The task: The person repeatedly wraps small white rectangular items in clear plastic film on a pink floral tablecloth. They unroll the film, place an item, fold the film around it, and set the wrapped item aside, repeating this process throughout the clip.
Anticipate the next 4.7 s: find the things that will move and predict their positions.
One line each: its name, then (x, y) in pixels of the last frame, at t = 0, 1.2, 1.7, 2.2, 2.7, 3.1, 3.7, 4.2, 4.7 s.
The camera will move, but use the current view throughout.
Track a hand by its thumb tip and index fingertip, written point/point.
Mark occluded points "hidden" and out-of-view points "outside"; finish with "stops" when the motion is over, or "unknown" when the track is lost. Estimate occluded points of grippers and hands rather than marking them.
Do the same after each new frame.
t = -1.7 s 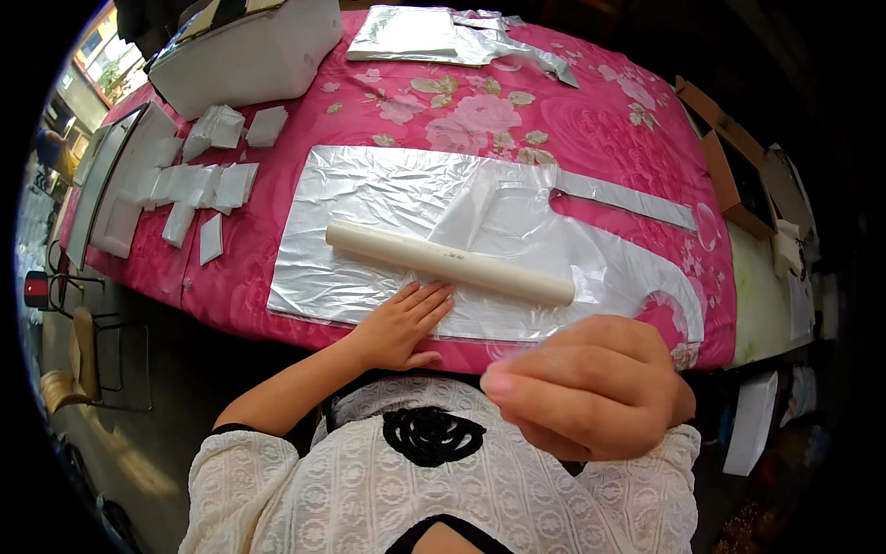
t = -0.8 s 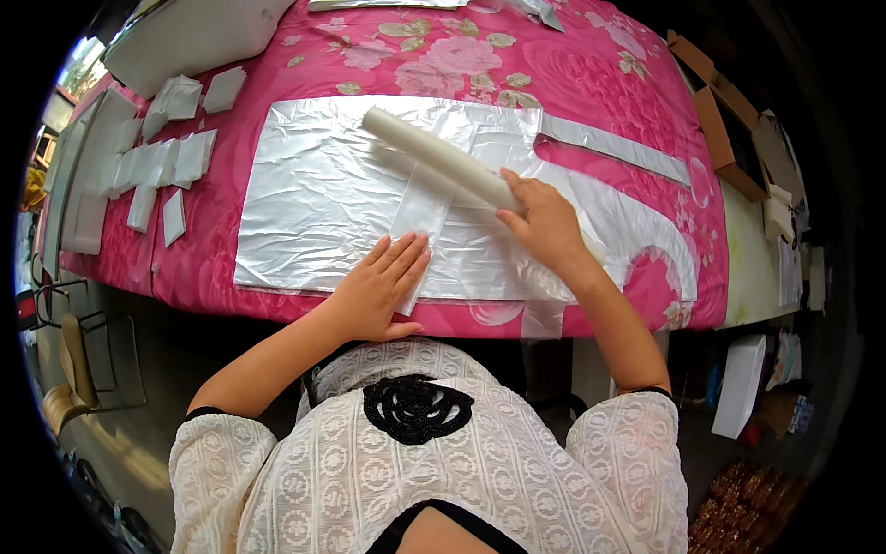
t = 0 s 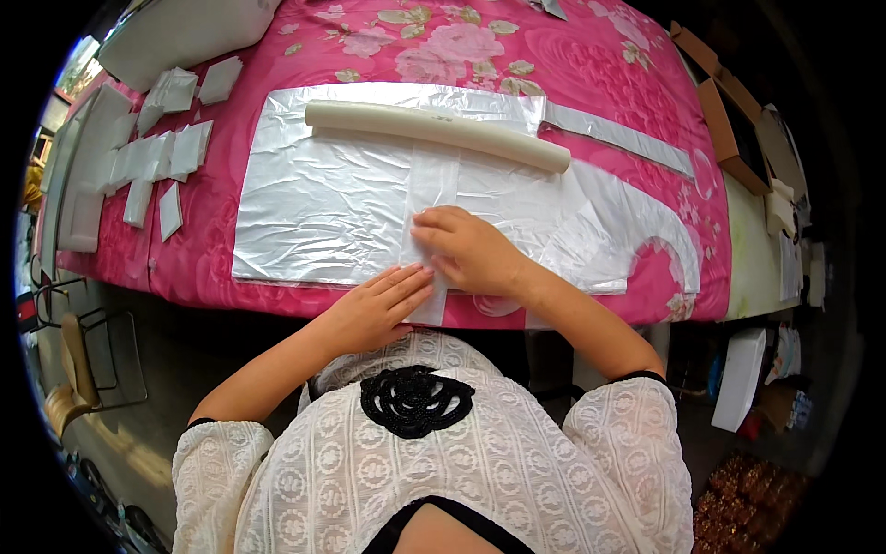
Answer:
thin translucent plastic apron: (433, 208) (433, 219) (432, 226) (436, 180) (437, 173) (437, 200) (430, 191) (437, 192) (337, 293)
left hand: (406, 332)/(431, 287) (400, 285)/(419, 226) (412, 238)/(420, 215) (442, 256)/(432, 195) (431, 240)/(431, 188) (411, 243)/(430, 215) (414, 199)/(390, 160) (440, 236)/(426, 174) (339, 300)/(351, 304)
right hand: (438, 258)/(415, 232) (440, 248)/(426, 225) (448, 238)/(441, 222) (446, 203)/(454, 209) (448, 221)/(441, 179) (462, 220)/(439, 209) (446, 191)/(452, 210) (460, 213)/(471, 195) (327, 285)/(317, 248)

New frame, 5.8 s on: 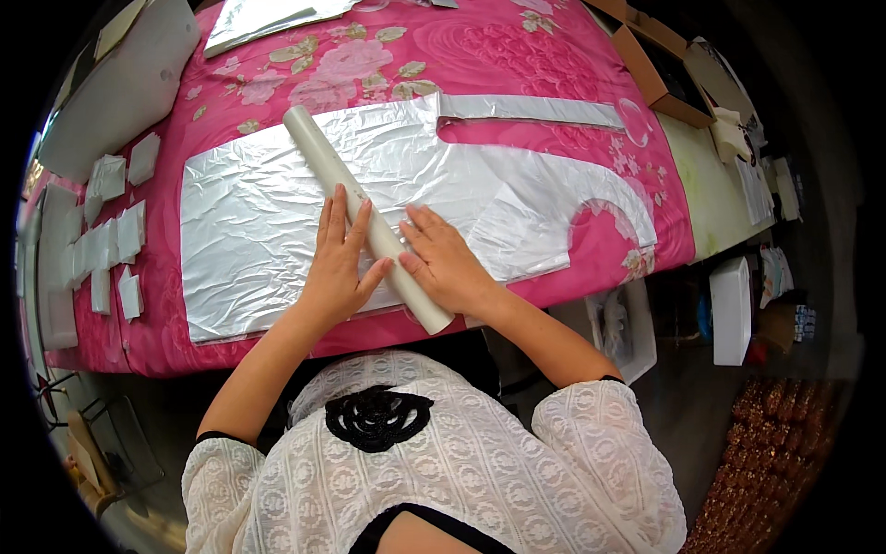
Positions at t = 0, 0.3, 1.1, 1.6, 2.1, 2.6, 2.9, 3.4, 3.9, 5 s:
white plastic tube: (364, 216) (400, 221) (436, 212) (436, 216) (431, 223) (436, 230) (421, 232) stops
thin translucent plastic apron: (408, 187) (408, 187) (365, 213) (327, 230) (369, 222) (354, 206) (354, 206) (338, 184) (363, 186) (361, 200)
left hand: (385, 262)/(370, 203) (422, 270)/(422, 220) (473, 286)/(465, 240) (466, 220)/(466, 232) (200, 259)/(202, 251) (413, 243)/(412, 197) (418, 246)/(406, 204) (429, 235)/(415, 194) (423, 242)/(414, 199) (415, 243)/(406, 199)
right hand: (399, 262)/(406, 215) (575, 185)/(595, 168) (618, 177)/(623, 177) (454, 280)/(442, 251) (437, 322)/(472, 294) (441, 324)/(461, 321) (436, 245)/(453, 242) (435, 113)/(426, 120) (486, 75)/(479, 70) (577, 19)/(562, 5)

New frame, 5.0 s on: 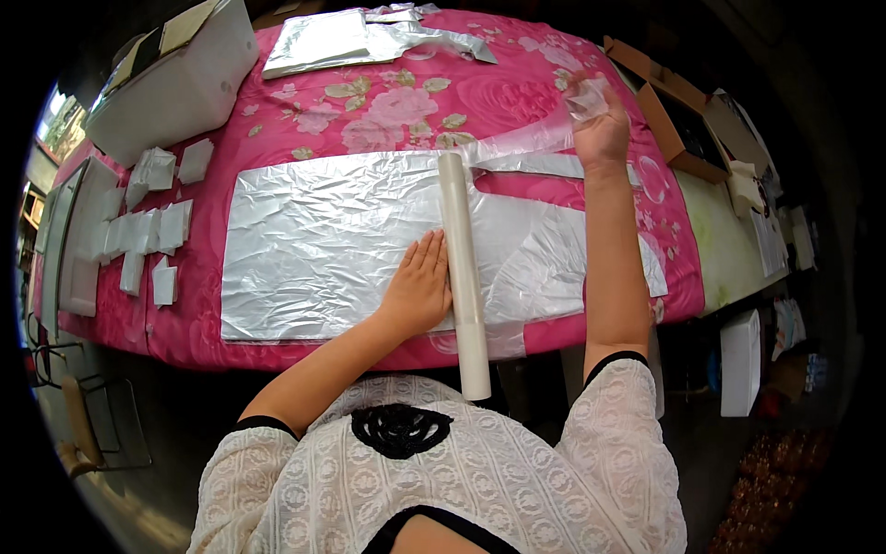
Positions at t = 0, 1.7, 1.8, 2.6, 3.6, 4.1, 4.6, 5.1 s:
white plastic tube: (462, 270) (462, 270) (462, 270) (266, 302) (292, 237) (318, 236) (345, 191) (343, 235)
thin translucent plastic apron: (401, 235) (398, 247) (398, 247) (295, 253) (316, 200) (335, 204) (324, 159) (328, 201)
left hand: (447, 281)/(442, 240) (300, 285)/(303, 266) (279, 282)/(290, 269) (241, 363)/(252, 355) (327, 342)/(320, 321) (336, 344)/(350, 330) (276, 311)/(328, 317) (310, 296)/(324, 295)
right hand: (604, 86)/(592, 71) (645, 209)/(663, 205) (625, 212)/(642, 199) (288, 310)/(273, 290) (292, 226)/(304, 224) (334, 291)/(327, 266) (322, 305)/(328, 287) (340, 294)/(363, 261)

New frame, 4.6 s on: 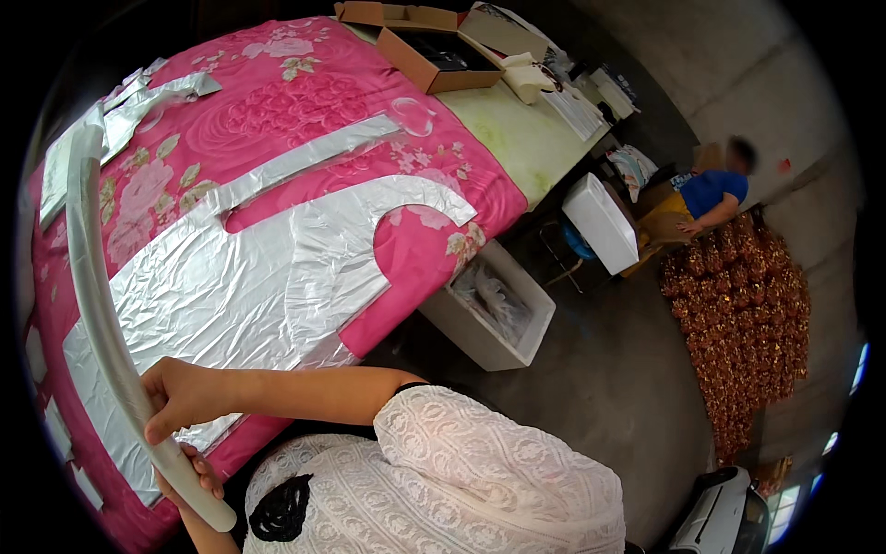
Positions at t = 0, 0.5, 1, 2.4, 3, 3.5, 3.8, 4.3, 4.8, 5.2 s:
white plastic tube: (105, 332) (135, 366) (205, 447) (199, 362) (217, 282) (208, 357) (162, 253) stops
thin translucent plastic apron: (94, 298) (121, 331) (195, 420) (189, 332) (182, 354) (181, 344) (190, 360) (186, 372) (182, 354) (173, 339)
left hand: (149, 462)/(182, 440) (159, 430)/(173, 418) (239, 495)/(231, 484) (212, 428)/(191, 385) (272, 452)/(230, 397) (264, 436)/(248, 399) (257, 446)/(249, 410) (240, 456)/(231, 434) (178, 373)/(169, 354) (216, 378)/(181, 343)
right hand: (157, 444)/(154, 421) (167, 420)/(167, 374) (167, 359)/(165, 342) (158, 252)/(165, 249) (229, 291)/(205, 265) (216, 354)/(181, 351) (165, 269)/(140, 256) (236, 385)/(209, 382) (200, 344)/(207, 347) (200, 344)/(202, 321)

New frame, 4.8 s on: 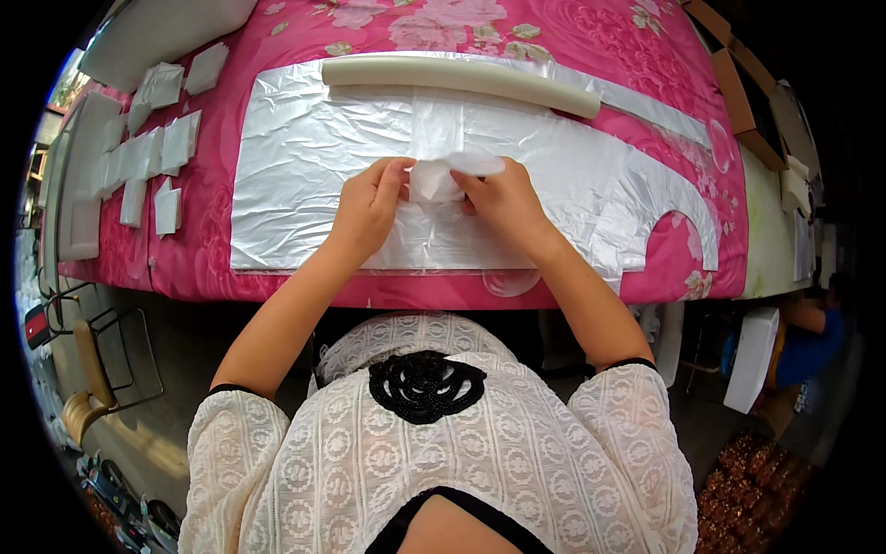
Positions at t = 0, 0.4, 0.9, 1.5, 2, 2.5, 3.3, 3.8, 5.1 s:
white plastic tube: (464, 75) (464, 75) (464, 75) (464, 75) (464, 75) (464, 75) (464, 75) (464, 75) (433, 143)
thin translucent plastic apron: (438, 173) (438, 153) (445, 166) (446, 161) (447, 155) (316, 304) (166, 210) stops
left hand: (410, 184)/(409, 161) (440, 217)/(433, 162) (413, 209)/(435, 178) (428, 162)/(409, 126) (450, 209)/(439, 151) (341, 307)/(349, 309) (317, 208)/(313, 162) (309, 207)/(311, 162) (365, 153)/(392, 120)
right hand: (457, 179)/(457, 186) (454, 179)/(468, 161) (474, 186)/(444, 168) (467, 167)/(471, 183) (462, 167)/(465, 130) (321, 299)/(311, 270) (511, 223)/(536, 176) (588, 208)/(605, 170) (667, 119)/(665, 119)

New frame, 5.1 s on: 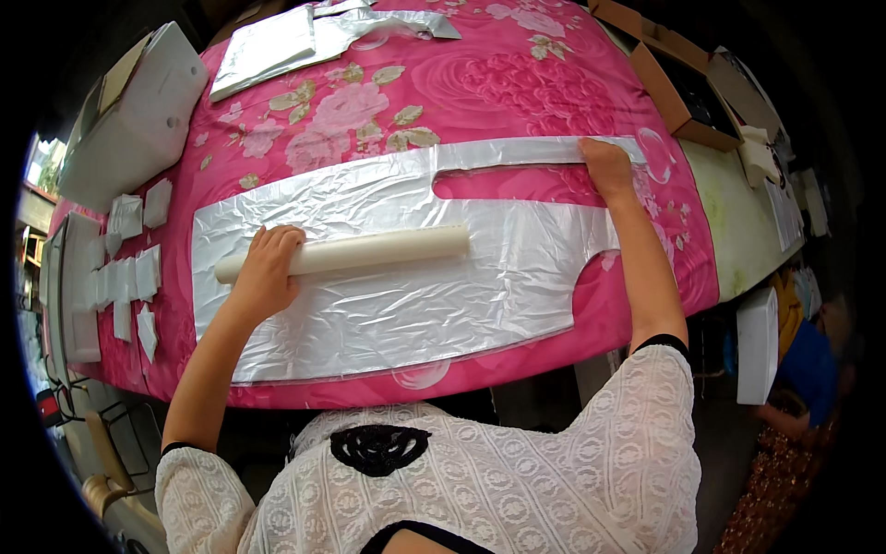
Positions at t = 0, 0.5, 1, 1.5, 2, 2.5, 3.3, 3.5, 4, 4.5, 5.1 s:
white plastic tube: (342, 253) (416, 286) (426, 296) (426, 301) (428, 295) (437, 295) (429, 299) (429, 299) (429, 299) (370, 311) (219, 322)
thin translucent plastic apron: (415, 284) (415, 284) (466, 265) (392, 265) (369, 273) (337, 276) (363, 263) (339, 274) (322, 287) (332, 263) (211, 285)
left hand: (288, 274)/(302, 241) (380, 257)/(402, 240) (409, 261)/(429, 251) (439, 304)/(448, 285) (241, 310)/(242, 313) (381, 303)/(379, 260) (421, 318)/(416, 264) (426, 323)/(416, 268) (430, 322)/(420, 266) (297, 307)/(280, 258) (236, 401)/(218, 381)
right hand: (590, 149)/(589, 149) (499, 261)/(500, 220) (635, 246)/(639, 233) (473, 331)/(485, 316) (436, 408)/(471, 393) (447, 404)/(470, 397) (445, 128)/(435, 135) (297, 201)/(314, 176) (353, 302)/(337, 271) (341, 350)/(321, 314) (219, 347)/(202, 314)

